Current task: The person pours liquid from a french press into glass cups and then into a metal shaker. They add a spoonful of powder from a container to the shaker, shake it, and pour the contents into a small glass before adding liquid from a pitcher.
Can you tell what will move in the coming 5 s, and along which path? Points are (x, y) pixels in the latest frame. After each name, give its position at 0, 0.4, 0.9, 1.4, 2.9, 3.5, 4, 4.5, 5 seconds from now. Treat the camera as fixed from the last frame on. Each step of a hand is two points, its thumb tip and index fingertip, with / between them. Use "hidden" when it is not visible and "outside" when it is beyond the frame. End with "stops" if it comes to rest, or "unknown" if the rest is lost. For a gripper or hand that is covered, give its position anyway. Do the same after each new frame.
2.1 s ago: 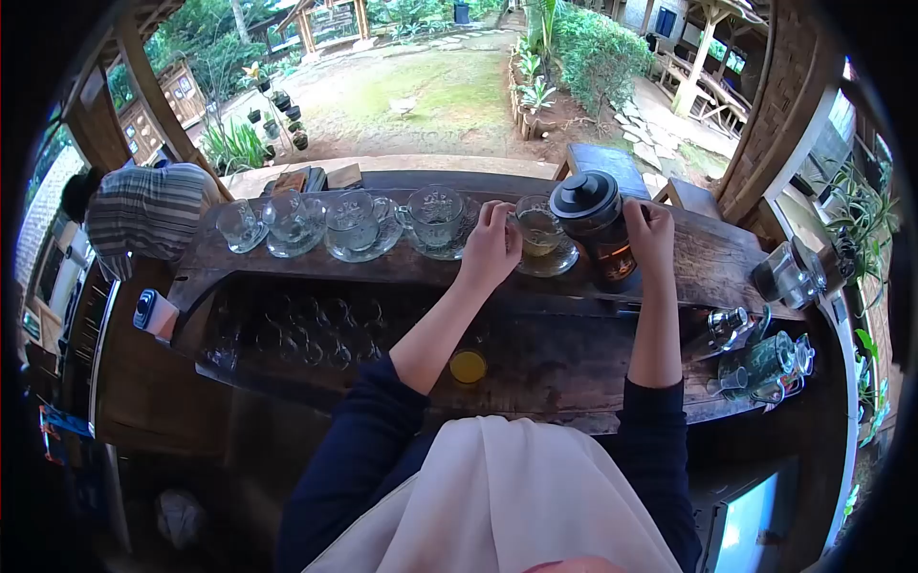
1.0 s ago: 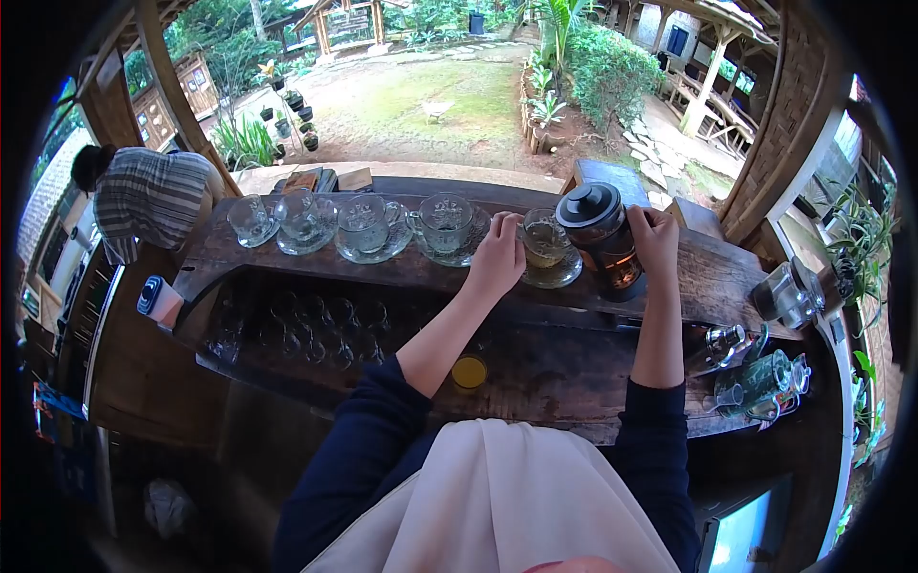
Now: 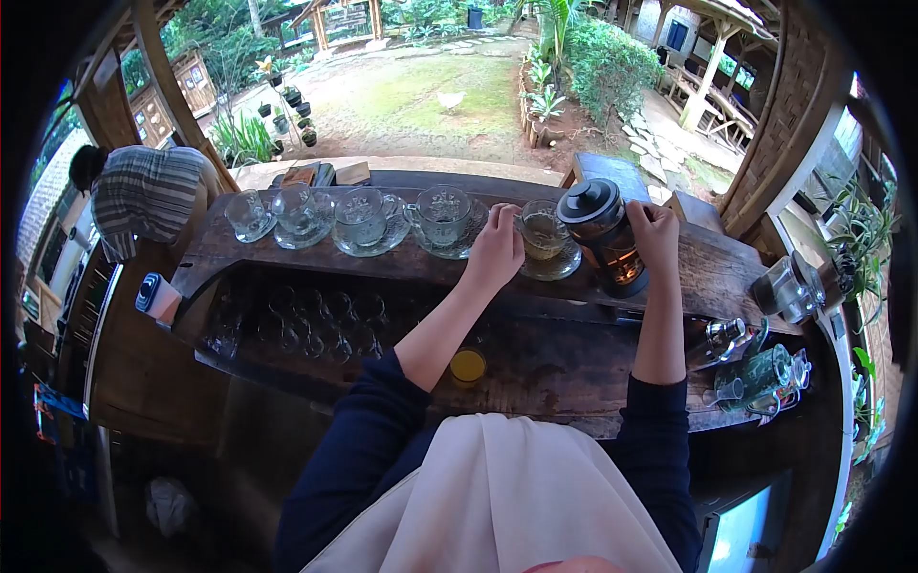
glass french press with black frame: (604, 236) (605, 236) (604, 236) (604, 236) (606, 237) (620, 241) (636, 252) stops
right hand: (629, 202)/(636, 226) (629, 202)/(632, 223) (628, 204)/(632, 226) (629, 204)/(634, 229) (632, 204)/(638, 230) (653, 216)/(651, 242) (678, 238)/(665, 261) (679, 248)/(667, 273) (679, 254)/(666, 277)

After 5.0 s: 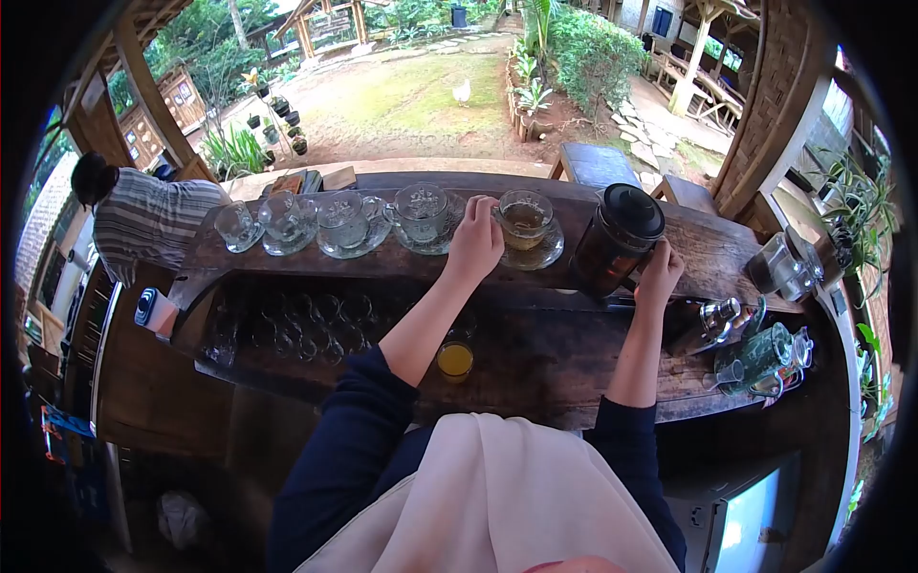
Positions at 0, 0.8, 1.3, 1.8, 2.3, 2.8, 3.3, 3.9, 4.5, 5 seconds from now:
glass french press with black frame: (617, 242) (616, 244) (615, 251) (579, 257) (487, 234) (450, 234) (446, 236) (445, 237) (446, 231) (436, 229)
left hand: (491, 220)/(493, 202) (492, 221)/(491, 202) (495, 224)/(496, 210) (498, 275)/(487, 243) (486, 326)/(471, 261) (455, 317)/(457, 273) (454, 310)/(460, 286) (454, 309)/(461, 290) (450, 304)/(462, 283) (443, 302)/(459, 281)
right hand: (662, 234)/(650, 259) (663, 239)/(652, 263) (664, 249)/(651, 270) (644, 244)/(624, 255) (542, 197)/(529, 237) (477, 185)/(479, 233) (455, 181)/(463, 210) (454, 196)/(454, 200) (461, 199)/(466, 200) (439, 189)/(455, 208)

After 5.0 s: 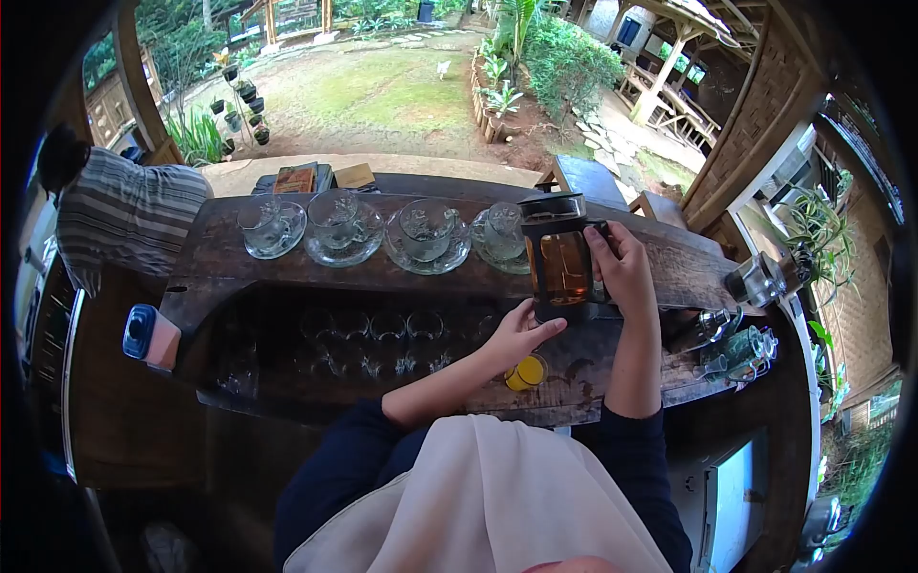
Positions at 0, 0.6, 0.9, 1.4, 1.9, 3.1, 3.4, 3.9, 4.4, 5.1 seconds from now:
left hand: (562, 323)/(555, 301) (565, 323)/(560, 302) (563, 323)/(556, 308) (478, 267)/(492, 234) (484, 265)/(476, 221) (507, 260)/(485, 225) (511, 262)/(484, 224) (510, 267)/(484, 225) (514, 267)/(489, 229) (515, 266)/(492, 227)
right hand: (589, 229)/(589, 244) (589, 229)/(594, 229) (587, 229)/(595, 228) (592, 225)/(598, 228) (600, 221)/(605, 224) (597, 224)/(602, 225) stops

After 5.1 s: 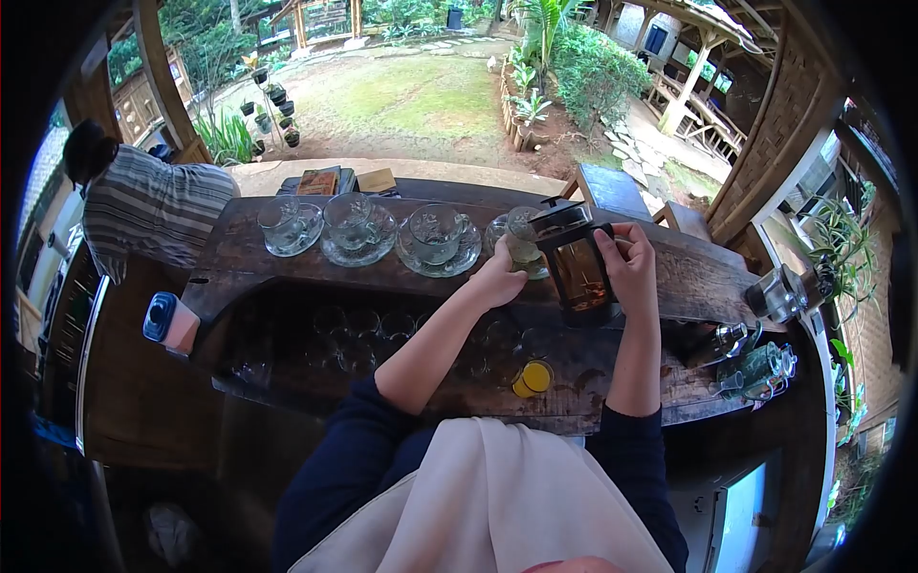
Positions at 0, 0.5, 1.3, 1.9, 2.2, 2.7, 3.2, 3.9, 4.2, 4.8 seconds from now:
left hand: (524, 271)/(503, 233) (519, 278)/(504, 241) (430, 276)/(421, 251) (441, 254)/(426, 198) (449, 253)/(424, 200) (457, 248)/(412, 204) (452, 256)/(405, 203) (462, 252)/(404, 209) (465, 250)/(403, 207) (452, 259)/(406, 213)
right hand: (598, 232)/(604, 234) (607, 226)/(613, 229) (605, 217)/(612, 222) (591, 211)/(598, 215) stops

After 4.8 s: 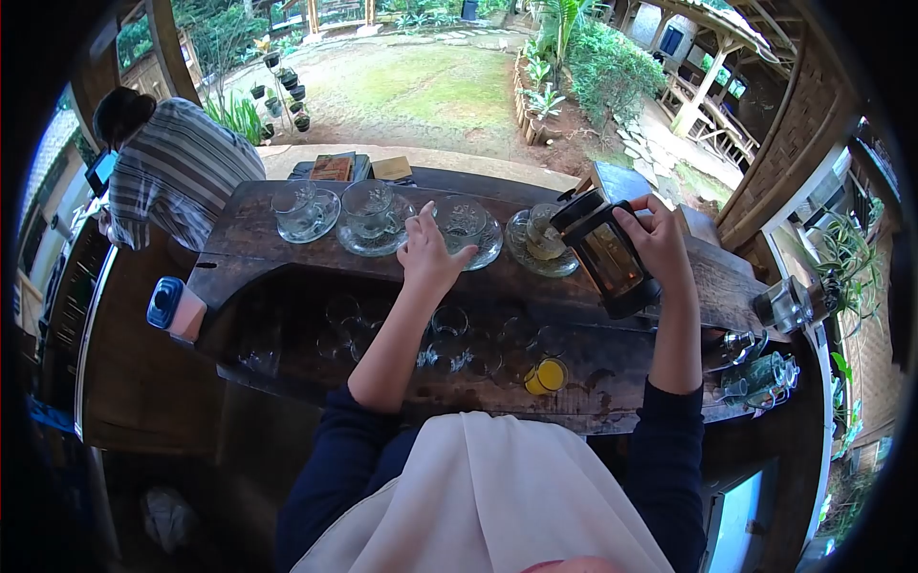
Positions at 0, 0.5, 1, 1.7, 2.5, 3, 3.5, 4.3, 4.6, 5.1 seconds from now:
glass french press with black frame: (605, 252) (606, 253) (603, 250) (607, 251) (597, 255) (550, 246) (498, 236) (487, 233) (482, 228) (481, 228)
left hand: (473, 252)/(427, 203) (480, 244)/(425, 205) (500, 260)/(451, 216) (587, 313)/(584, 276) (571, 323)/(569, 288) (532, 337)/(528, 278) (486, 323)/(499, 284) (463, 319)/(490, 290) (458, 319)/(486, 285) (454, 321)/(483, 285)
right hand: (617, 211)/(624, 214) (617, 209)/(624, 212) (612, 209)/(621, 209) (613, 202)/(622, 204) (629, 231)/(634, 232) (588, 229)/(597, 226) (519, 193)/(531, 193) (499, 181)/(520, 188) (491, 177)/(514, 183) (492, 177)/(510, 181)

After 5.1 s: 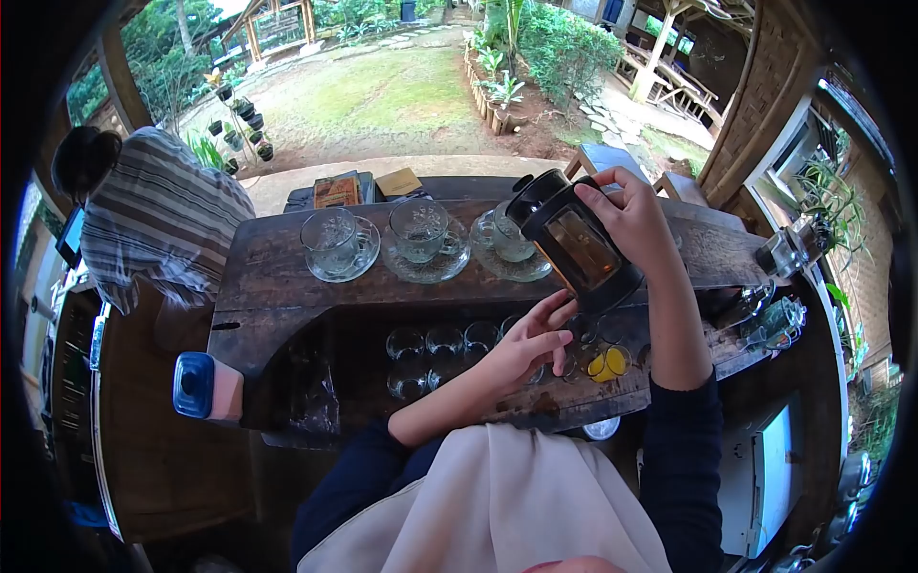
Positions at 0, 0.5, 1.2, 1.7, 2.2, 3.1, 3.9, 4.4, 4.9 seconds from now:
right hand: (580, 189)/(590, 191) (575, 190)/(587, 190) (573, 190)/(585, 191) (574, 189)/(578, 174) stops

